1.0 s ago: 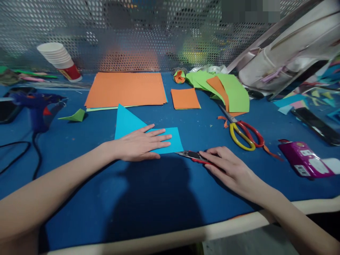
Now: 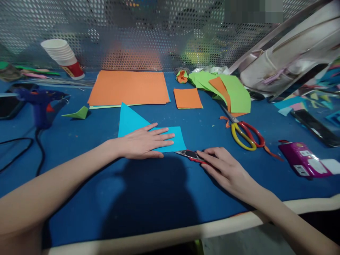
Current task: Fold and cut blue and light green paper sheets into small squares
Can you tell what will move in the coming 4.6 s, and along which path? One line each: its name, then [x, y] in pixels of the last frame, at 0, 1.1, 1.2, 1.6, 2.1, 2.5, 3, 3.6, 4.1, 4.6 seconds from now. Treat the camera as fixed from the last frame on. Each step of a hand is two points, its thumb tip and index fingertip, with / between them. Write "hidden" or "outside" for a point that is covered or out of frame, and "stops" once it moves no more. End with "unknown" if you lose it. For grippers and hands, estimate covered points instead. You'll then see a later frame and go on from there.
blue paper sheet: [137, 123] [137, 124] [136, 124] [135, 124] [135, 124] [136, 123] [159, 138] [159, 139] [162, 139] [163, 139]
red and black utility knife: [198, 157] [189, 158] [188, 158] [188, 160] [208, 167] [203, 172] [198, 166] [193, 158] [190, 158] [187, 159]
right hand: [206, 165]/[195, 153] [197, 166]/[187, 155] [196, 166]/[186, 155] [195, 167]/[185, 156] [222, 180]/[212, 164] [219, 184]/[209, 167] [208, 176]/[200, 163] [202, 167]/[194, 156] [199, 167]/[191, 156] [196, 166]/[186, 156]

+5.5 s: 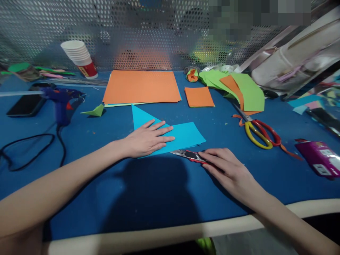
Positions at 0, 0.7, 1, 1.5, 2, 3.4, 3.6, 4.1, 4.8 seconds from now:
blue paper sheet: [176, 137] [174, 136] [175, 136] [175, 135] [175, 136] [164, 137] stops
red and black utility knife: [197, 157] [189, 158] [185, 159] [182, 160] [180, 164] [222, 126] [215, 121] [203, 124] [208, 128]
left hand: [165, 145]/[174, 139] [165, 146]/[173, 139] [165, 146]/[173, 140] [164, 146]/[173, 140] [165, 145]/[174, 137] [161, 149]/[161, 125] [158, 150]/[158, 127] [155, 149]/[156, 127] [152, 154]/[158, 127]
right hand: [206, 164]/[196, 155] [200, 166]/[190, 157] [197, 166]/[187, 158] [192, 167]/[182, 158] [192, 170]/[182, 161] [213, 139]/[212, 131] [200, 133]/[203, 129] [198, 134]/[205, 134] [200, 143]/[205, 140]

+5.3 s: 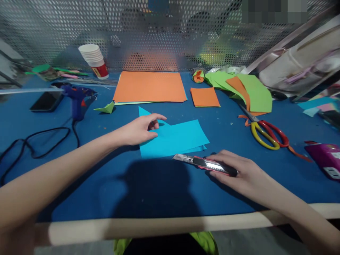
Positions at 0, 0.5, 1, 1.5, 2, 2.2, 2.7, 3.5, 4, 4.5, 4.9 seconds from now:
blue paper sheet: [167, 138] [168, 139] [166, 140] [168, 138] [168, 137] [169, 138] [170, 138] [169, 139] [169, 139] [158, 136] [149, 118]
red and black utility knife: [208, 164] [203, 163] [195, 164] [182, 159] [178, 160] [177, 160] [177, 161] [171, 163] [169, 165] [229, 144] [238, 144]
left hand: [158, 135]/[166, 120] [159, 132]/[167, 117] [158, 133]/[167, 119] [156, 140]/[166, 137] [154, 149]/[165, 144] stops
right hand: [211, 170]/[203, 164] [209, 169]/[204, 162] [199, 169]/[194, 160] [188, 164]/[183, 156] [185, 165]/[179, 157] [184, 165]/[178, 157] [182, 165]/[176, 157] [178, 168]/[170, 160] [175, 169]/[168, 161] [232, 155]/[228, 144] [210, 138]/[208, 124]

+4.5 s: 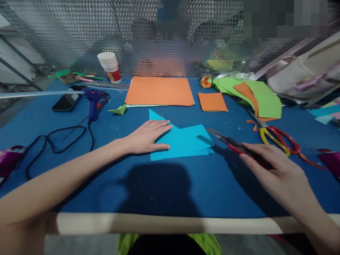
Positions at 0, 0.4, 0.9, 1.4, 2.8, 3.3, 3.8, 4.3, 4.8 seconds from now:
blue paper sheet: [167, 137] [159, 120] [171, 139] [171, 140] [171, 127] [171, 139] [186, 132] [182, 140] [180, 146]
blue paper strip: [189, 141] [187, 141] [247, 97] [258, 90] stops
red and black utility knife: [238, 147] [248, 148] [260, 149] stops
left hand: [168, 148]/[172, 129] [168, 148]/[176, 132] [158, 119]/[157, 105] [155, 122]/[154, 111] [167, 126]/[164, 132] [175, 129]/[169, 135] [171, 128]/[169, 135] [170, 128]/[165, 123] [159, 131]/[158, 134]
right hand: [241, 158]/[238, 148] [219, 141]/[217, 127] [260, 91]/[260, 87] [277, 87]/[274, 82] [203, 142]/[198, 132] [186, 158]/[186, 134] [207, 121]/[204, 125] [203, 131]/[197, 134] [206, 133]/[211, 142]

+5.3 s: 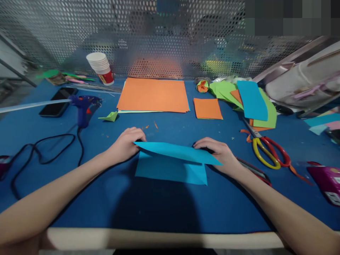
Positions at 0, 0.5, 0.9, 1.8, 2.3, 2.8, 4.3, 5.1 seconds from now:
blue paper sheet: [173, 161] [173, 165] [173, 164] [175, 172] [168, 156] [177, 161] [174, 158] [176, 167]
red and black utility knife: [250, 169] [250, 169] [250, 169] [222, 153] [214, 141] [230, 140] stops
left hand: [145, 142]/[144, 147] [143, 144]/[144, 151] [141, 147]/[142, 154] [171, 161]/[170, 156] [164, 141]/[161, 136] [175, 151]/[176, 145] [156, 151]/[150, 148] [147, 152]/[150, 155]
right hand: [198, 153]/[194, 152] [202, 158]/[193, 156] [203, 154]/[193, 154] [219, 158]/[212, 146] [212, 143]/[206, 138] [202, 138]/[196, 149] [195, 152]/[194, 153] [201, 160]/[192, 156]

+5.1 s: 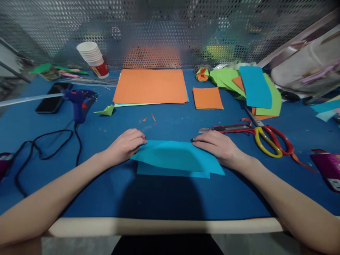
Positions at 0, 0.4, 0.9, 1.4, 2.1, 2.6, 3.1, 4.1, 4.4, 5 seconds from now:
left hand: [144, 144]/[147, 147] [143, 141]/[147, 142] [141, 149]/[153, 148] [138, 149]/[153, 149] [139, 153]/[152, 153] [141, 160]/[150, 154] [138, 170]/[148, 155] [138, 169]/[148, 155] [138, 169]/[149, 154] [155, 163]/[156, 161]
right hand: [200, 151]/[190, 146] [202, 150]/[190, 147] [204, 149]/[190, 146] [203, 161]/[188, 157] [203, 163]/[185, 159] [202, 164]/[184, 161] [202, 164]/[184, 161] [205, 166]/[191, 164] [209, 168]/[196, 167] [206, 172]/[202, 174]

